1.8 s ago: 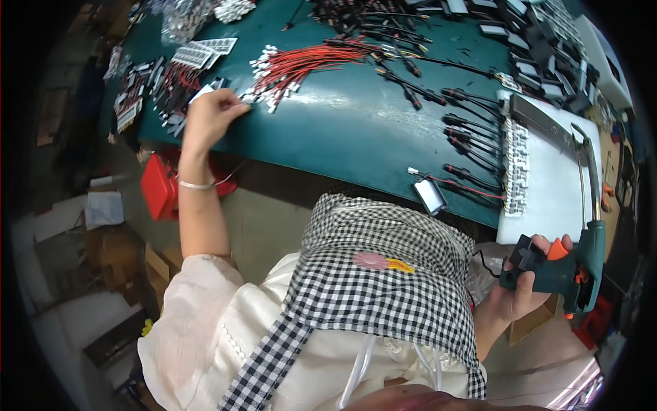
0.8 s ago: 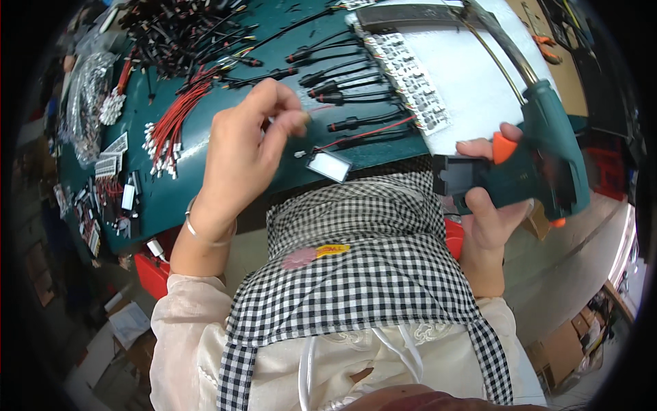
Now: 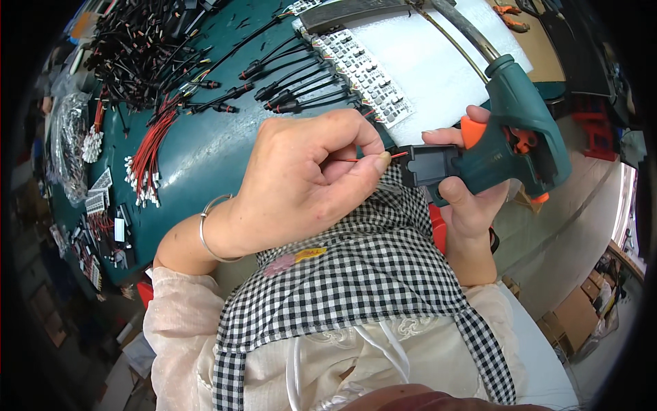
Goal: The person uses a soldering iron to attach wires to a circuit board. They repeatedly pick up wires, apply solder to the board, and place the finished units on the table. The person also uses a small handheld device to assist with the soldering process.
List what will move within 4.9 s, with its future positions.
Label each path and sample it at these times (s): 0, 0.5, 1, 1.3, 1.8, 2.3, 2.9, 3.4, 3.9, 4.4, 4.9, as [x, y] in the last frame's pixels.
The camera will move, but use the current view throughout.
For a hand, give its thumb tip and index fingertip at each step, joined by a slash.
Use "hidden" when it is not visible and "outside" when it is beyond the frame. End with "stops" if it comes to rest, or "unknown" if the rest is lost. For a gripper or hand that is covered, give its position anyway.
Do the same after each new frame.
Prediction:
green soldering gun: [516, 115] [518, 117] [519, 118] [514, 116] [470, 116] [502, 145] [523, 177] [503, 165] [498, 159] [524, 158] [497, 155]
black plastic housing: [431, 164] [430, 164] [430, 162] [430, 165] [413, 173] hidden hidden hidden hidden hidden hidden
red and black wire with white plug: [344, 160] [343, 156] [342, 159] [354, 159] [387, 159] [360, 159] [337, 98] stops
left hand: [368, 159]/[363, 161] [378, 155]/[374, 155] [380, 158]/[375, 161] [382, 164]/[382, 161] [404, 165]/[405, 156] [351, 150]/[339, 146] [352, 93]/[343, 93] stops
right hand: [441, 184]/[467, 106] [435, 186]/[474, 106] [438, 191]/[474, 105] [435, 191]/[470, 106] [403, 198]/[428, 136] [423, 206]/[442, 138] [495, 235]/[495, 168] [476, 228]/[478, 171] [472, 224]/[479, 166] [501, 220]/[495, 162] [472, 223]/[485, 161]

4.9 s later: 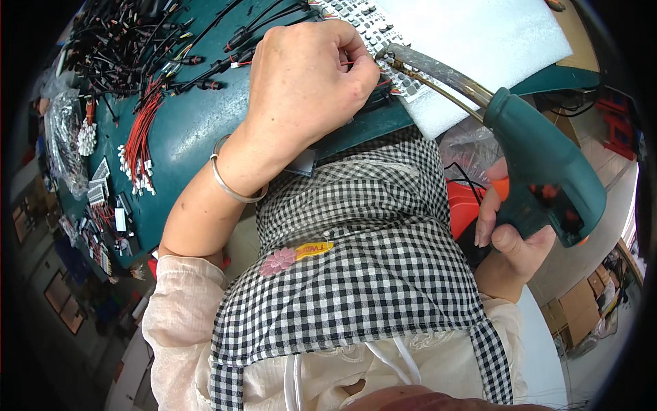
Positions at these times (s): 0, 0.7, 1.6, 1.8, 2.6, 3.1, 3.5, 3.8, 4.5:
green soldering gun: [536, 152] [560, 164] [536, 159] [535, 158] [578, 157] [586, 146] [589, 136] [590, 136] [558, 62]
black plastic housing: hidden hidden hidden hidden hidden [312, 130] [327, 141] stops
red and black wire with white plug: [345, 64] [346, 64] [347, 64] [350, 66] [352, 67] [335, 97] [325, 113] stops
left hand: [360, 56]/[351, 57] [356, 57]/[348, 58] [364, 58]/[352, 60] [362, 62]/[355, 64] [359, 59]/[353, 61] [328, 136]/[314, 110] outside/[183, 0] outside [301, 53]/[343, 71]
right hand: [499, 234]/[518, 153] [523, 241]/[531, 158] [496, 238]/[518, 165] [491, 238]/[511, 169] [547, 233]/[532, 136] [556, 215]/[542, 126] [555, 207]/[546, 115] [549, 212]/[538, 113] [416, 155]/[480, 37]

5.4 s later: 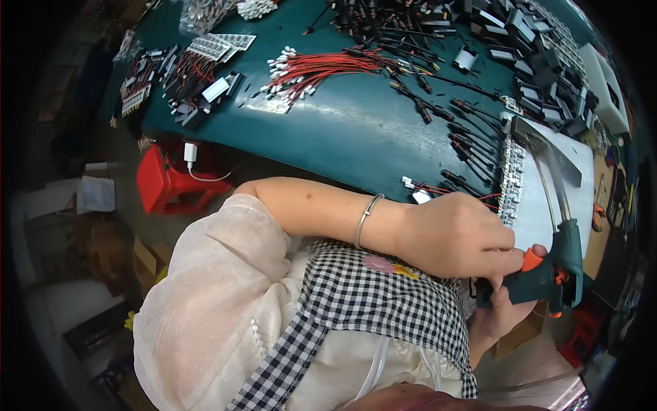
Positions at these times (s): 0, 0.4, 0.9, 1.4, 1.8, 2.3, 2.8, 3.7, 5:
green soldering gun: [564, 259] [581, 281] [587, 277] [581, 278] [581, 277] [581, 278] [580, 276] [563, 264] [545, 292]
black plastic housing: [483, 289] [525, 275] [536, 264] [519, 271] [520, 266] [532, 268] [529, 266] [511, 257] hidden
red and black wire with white plug: hidden [282, 83] [246, 51] [415, 130] [441, 152] [501, 227] [502, 226] [536, 253] [485, 167]
left hand: [487, 268]/[502, 258] [262, 87]/[260, 82] [233, 60]/[242, 52] [409, 136]/[411, 125] [452, 158]/[454, 156] [515, 242]/[511, 241] [517, 240]/[514, 240] [529, 244]/[532, 240] [495, 172]/[489, 168]
right hand: [500, 288]/[537, 244] [519, 289]/[562, 253] [535, 281]/[569, 251] [519, 284]/[564, 254] [520, 279]/[567, 253] [535, 284]/[569, 257] [533, 283]/[567, 255] [487, 263]/[545, 239] [516, 307]/[523, 284]

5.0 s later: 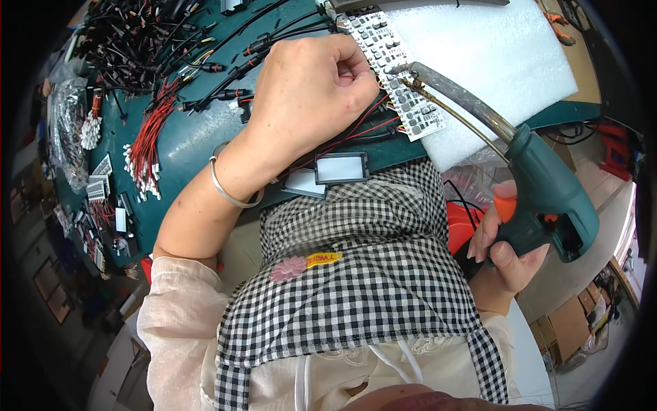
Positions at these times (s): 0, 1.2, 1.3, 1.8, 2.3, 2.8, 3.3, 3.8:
green soldering gun: [544, 185] [532, 174] [537, 171] [563, 168] [545, 166] [539, 161] [536, 159] [548, 160]
right hand: [499, 242]/[508, 179] [483, 237]/[506, 187] [489, 238]/[512, 180] [525, 235]/[529, 168] [500, 233]/[513, 174] [494, 230]/[509, 176] [490, 223]/[515, 170] [506, 227]/[515, 170]

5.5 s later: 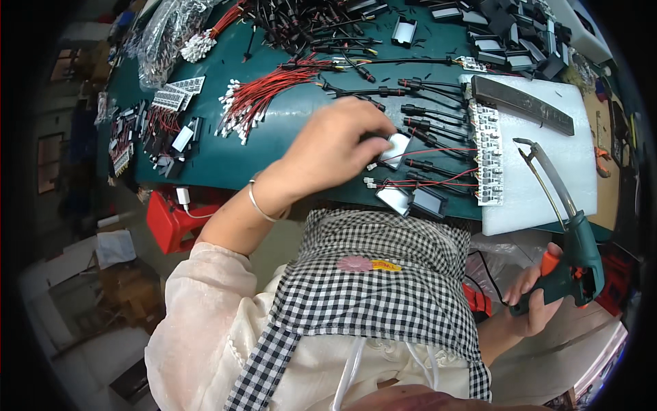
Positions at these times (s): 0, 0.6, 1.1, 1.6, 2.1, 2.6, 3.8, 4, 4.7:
green soldering gun: [579, 252] [584, 261] [577, 219] [586, 229] [588, 239] [589, 244] [586, 230] [585, 228] [574, 229]
black plastic housing: [403, 32] [447, 41] [499, 241] [506, 246] [508, 253] [518, 249] [527, 234] [526, 235] [513, 234]
red and black wire with white plug: hidden hidden hidden [180, 116] [337, 143] [347, 155] [500, 219] [501, 217] [507, 231]
left hand: [383, 144]/[389, 130] [434, 56]/[433, 49] [385, 146]/[398, 138] [183, 122]/[184, 122] [346, 155]/[344, 135] [345, 157]/[341, 145] [485, 208]/[479, 207] [488, 208]/[481, 207] [491, 223]/[503, 216]
right hand: [538, 292]/[554, 241] [537, 291]/[560, 241] [512, 256]/[549, 203] [516, 259]/[559, 209] [517, 270]/[562, 217] [522, 270]/[565, 218] [534, 249]/[563, 208] [534, 251]/[562, 207] [492, 249]/[549, 203]

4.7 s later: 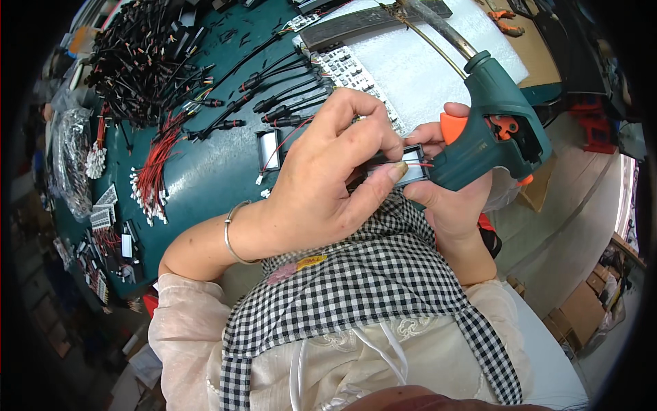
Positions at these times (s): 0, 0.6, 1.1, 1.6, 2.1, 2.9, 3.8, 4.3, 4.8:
green soldering gun: [497, 111] [488, 127] [514, 155] [495, 150] [477, 141] [510, 126] [478, 126] [475, 122] [474, 122]
red and black wire with white plug: [411, 163] [349, 114] [313, 90] [315, 90] [315, 91] [316, 91] [309, 89] stops
left hand: [388, 167]/[395, 152] [335, 85]/[326, 92] [326, 83]/[317, 84] [325, 88]/[319, 89] [324, 87]/[319, 89] [326, 87]/[319, 88] [326, 82]/[317, 81] stops
right hand: [405, 192]/[451, 101] [400, 191]/[442, 112] [471, 217]/[475, 155] [459, 217]/[461, 161] [443, 209]/[447, 168] [482, 195]/[475, 141] [455, 192]/[466, 135] [452, 190]/[461, 134] [448, 191]/[458, 138]

